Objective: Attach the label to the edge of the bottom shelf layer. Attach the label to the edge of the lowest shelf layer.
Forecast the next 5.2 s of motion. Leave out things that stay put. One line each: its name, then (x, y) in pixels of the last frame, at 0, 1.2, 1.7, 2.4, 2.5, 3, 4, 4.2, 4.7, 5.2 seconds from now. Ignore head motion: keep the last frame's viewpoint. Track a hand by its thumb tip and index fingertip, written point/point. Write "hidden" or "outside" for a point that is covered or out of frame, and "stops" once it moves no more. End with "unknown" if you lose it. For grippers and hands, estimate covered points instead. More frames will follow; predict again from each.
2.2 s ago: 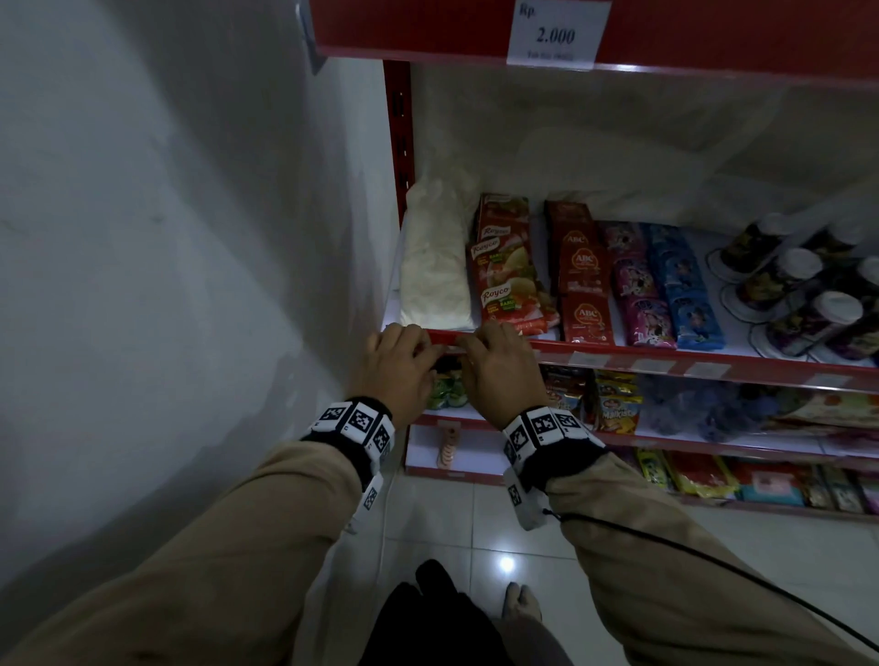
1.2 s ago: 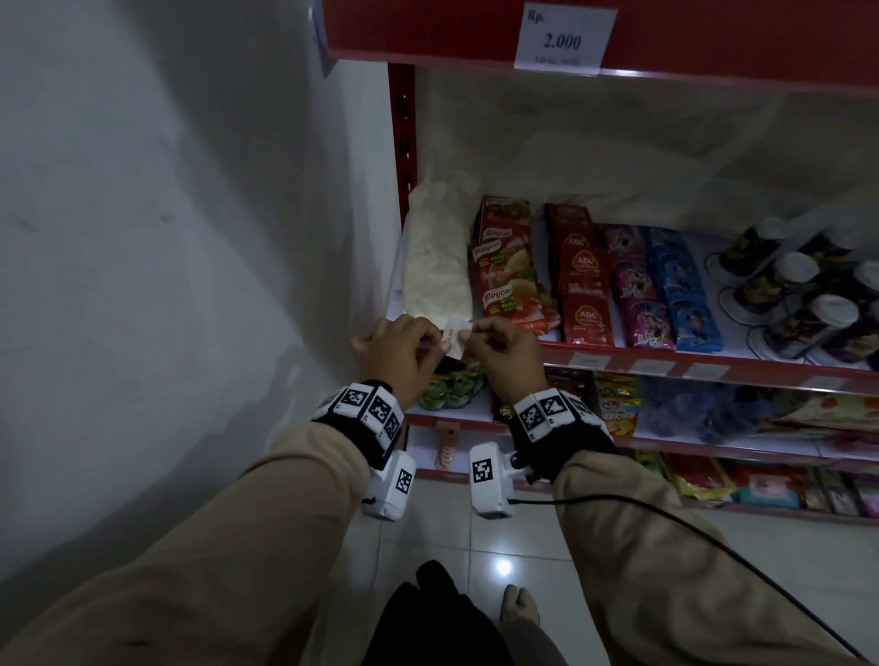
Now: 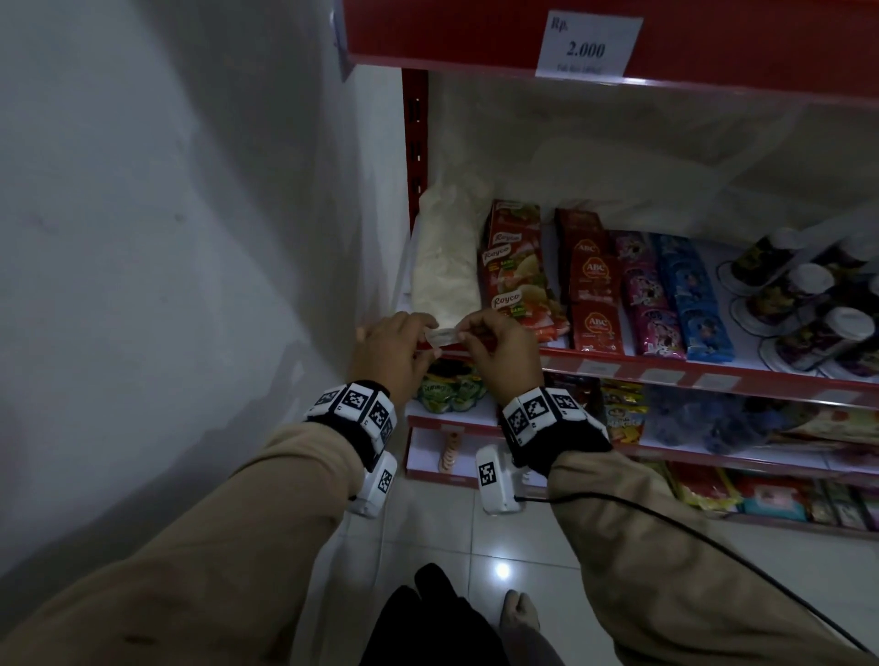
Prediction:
left hand: (435, 349)/(431, 329) (427, 345)/(421, 341) (410, 344)/(414, 340) (440, 435)/(437, 419) (441, 455)/(436, 437) (440, 464)/(439, 441) (442, 438)/(439, 423) (444, 442)/(444, 424) (439, 436)/(440, 428) (435, 439)/(440, 430)
right hand: (467, 335)/(461, 331) (467, 354)/(466, 348) (487, 359)/(480, 348) (536, 432)/(528, 423) (534, 450)/(525, 439) (490, 467)/(486, 455) (463, 438)/(470, 429) (458, 436)/(469, 430) (462, 439)/(459, 427) (460, 440)/(459, 433)

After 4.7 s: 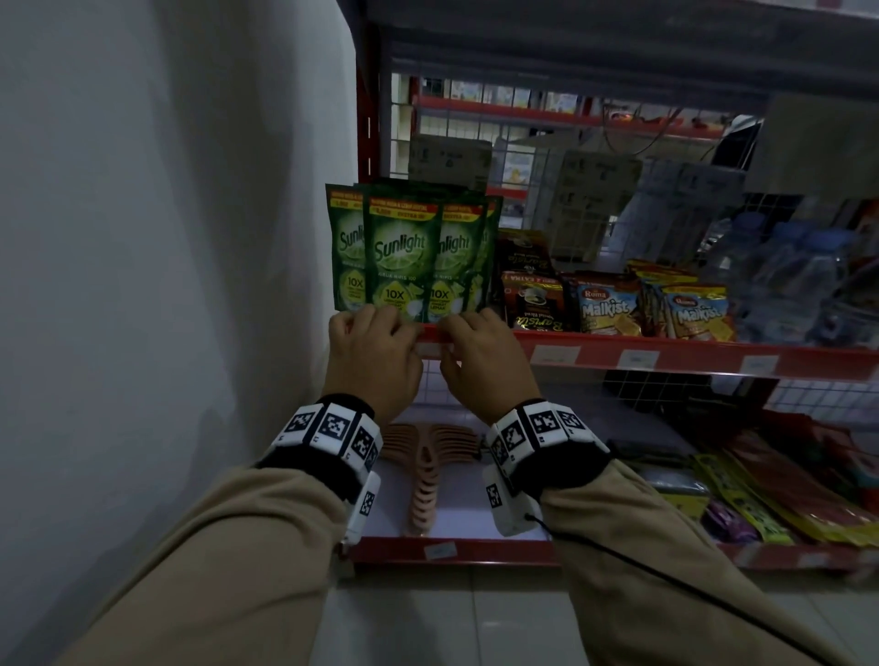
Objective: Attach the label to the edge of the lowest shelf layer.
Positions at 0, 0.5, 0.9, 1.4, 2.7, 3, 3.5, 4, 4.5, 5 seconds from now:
small white price label: (430, 350) (426, 349) (428, 341) (435, 312) (420, 344) (418, 348) (416, 349) stops
left hand: (408, 355)/(410, 337) (401, 359)/(411, 339) (405, 348)/(413, 320) (415, 319)/(409, 320) (398, 334)/(394, 331) (398, 334)/(392, 335) (395, 332)/(391, 328) (445, 347)/(445, 320) (521, 361)/(518, 333) (531, 355)/(521, 341)
right hand: (453, 350)/(444, 330) (449, 353)/(446, 338) (441, 334)/(438, 329) (429, 324)/(440, 297) (437, 341)/(429, 330) (435, 344)/(429, 330) (438, 347)/(434, 329) (478, 351)/(484, 328) (559, 362)/(563, 338) (550, 348)/(547, 337)

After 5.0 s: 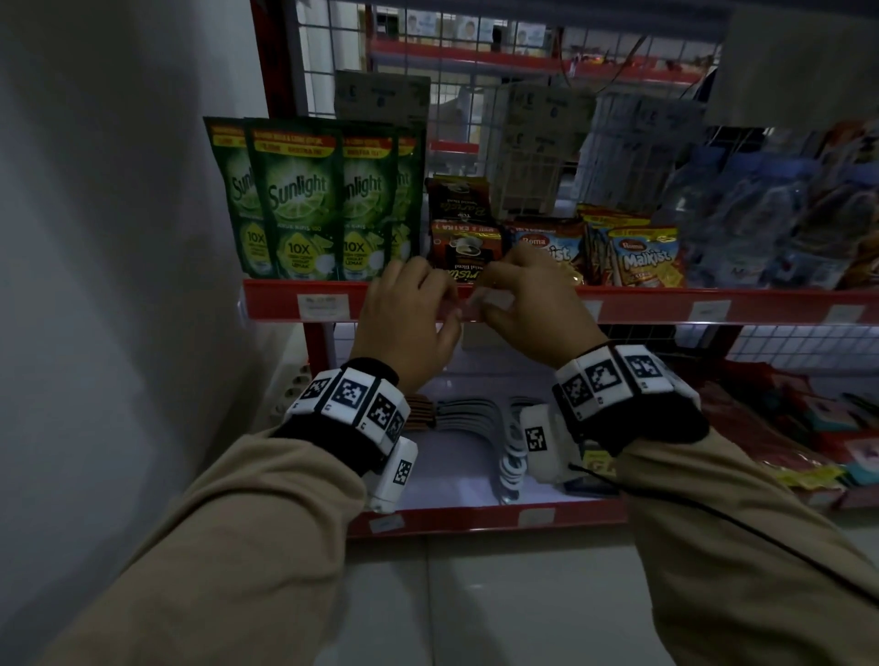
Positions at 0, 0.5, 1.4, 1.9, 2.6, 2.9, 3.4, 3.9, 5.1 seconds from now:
small white price label: (471, 309) (469, 277) (480, 301) (478, 310) stops
left hand: (456, 311)/(446, 296) (453, 280)/(443, 277) (456, 295)/(449, 290) (454, 294)/(442, 293) (447, 302)/(444, 291) (464, 341)/(458, 312) (499, 534)/(503, 496) (496, 557)/(496, 504) (505, 555)/(511, 513)
right hand: (479, 303)/(477, 290) (483, 274)/(483, 260) (505, 305)/(500, 291) (505, 306)/(499, 296) (512, 307)/(508, 293) (527, 323)/(525, 298) (546, 528)/(539, 512) (542, 560)/(530, 516) (537, 536)/(536, 518)

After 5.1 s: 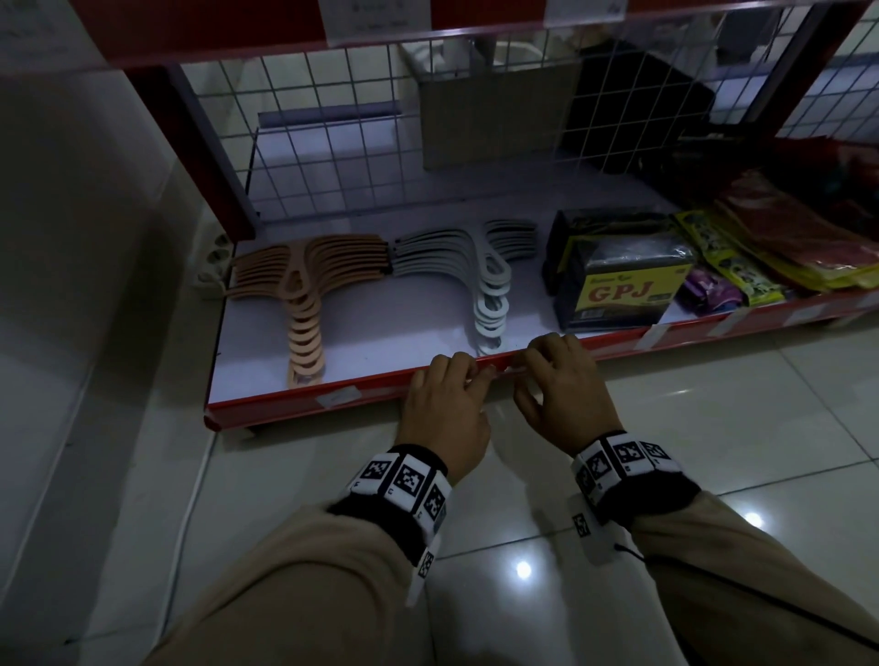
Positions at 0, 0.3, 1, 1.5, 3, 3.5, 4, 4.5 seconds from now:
small white price label: (505, 376) (508, 377) (485, 368) (493, 373) (500, 370) stops
left hand: (485, 412)/(491, 365) (486, 413)/(489, 369) (478, 364)/(467, 376) (479, 369)/(471, 371) (478, 377)/(471, 363) (479, 378)/(470, 365) (478, 383)/(469, 371) (476, 386)/(470, 372)
right hand: (524, 386)/(523, 366) (527, 383)/(526, 367) (508, 359)/(501, 357) (513, 354)/(513, 342) (528, 367)/(528, 360) (524, 378)/(527, 359) (535, 376)/(528, 358) (533, 385)/(529, 363)

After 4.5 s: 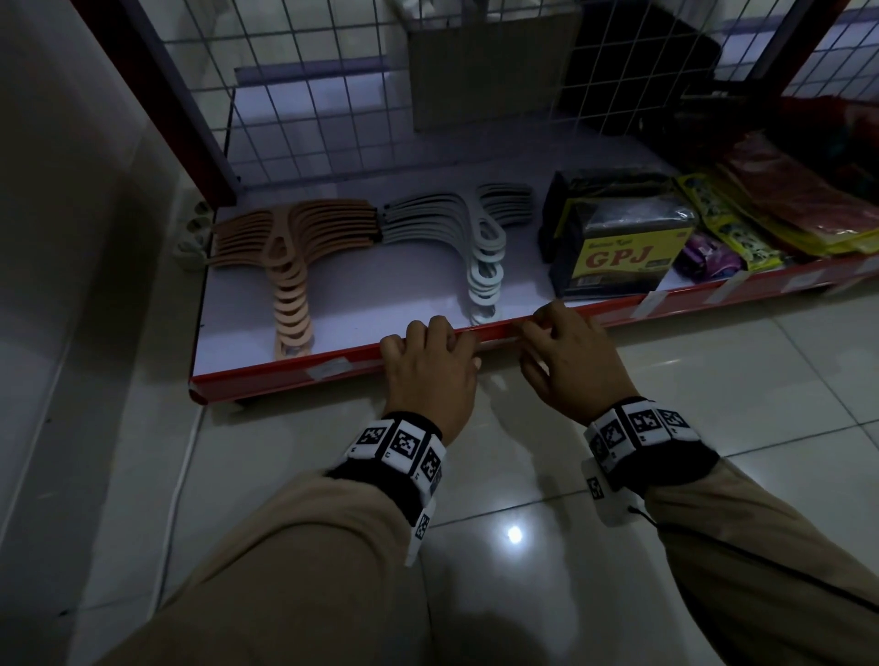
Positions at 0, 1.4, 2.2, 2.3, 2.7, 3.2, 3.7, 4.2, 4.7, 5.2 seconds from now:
small white price label: (328, 368) (328, 368) (327, 376) (328, 374) (333, 348) (336, 359) (331, 373) (290, 362) (297, 376) (299, 379)
left hand: (470, 356)/(463, 342) (294, 432)/(293, 375) (305, 422)/(299, 369) (302, 416)/(293, 367) (288, 387)/(288, 363) (305, 370)/(302, 361) (303, 377)/(300, 370) (262, 383)/(257, 357) (269, 380)/(269, 371) (272, 382)/(271, 375)
right hand: (528, 354)/(525, 331) (380, 395)/(376, 361) (347, 384)/(347, 365) (344, 378)/(347, 361) (347, 348)/(348, 338) (325, 378)/(332, 362) (347, 356)/(346, 357) (311, 352)/(310, 349) (318, 367)/(313, 360) (323, 371)/(315, 368)

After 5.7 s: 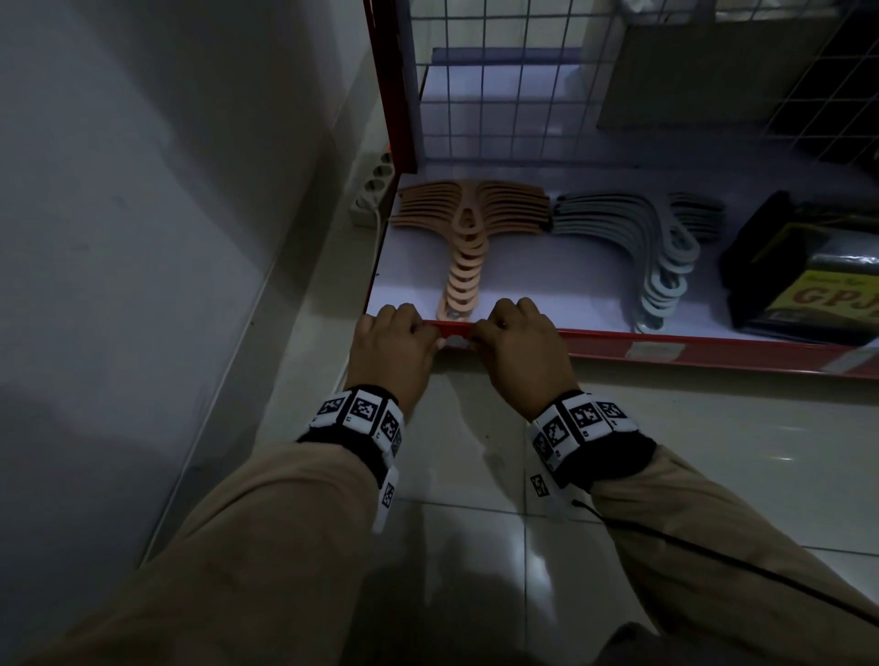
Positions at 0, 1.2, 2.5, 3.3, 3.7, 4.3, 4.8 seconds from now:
left hand: (438, 335)/(426, 331) (412, 340)/(417, 326) (624, 125)/(629, 119) outside outside outside outside
right hand: (484, 342)/(480, 334) (504, 342)/(490, 326) (693, 149)/(695, 127) outside outside outside outside

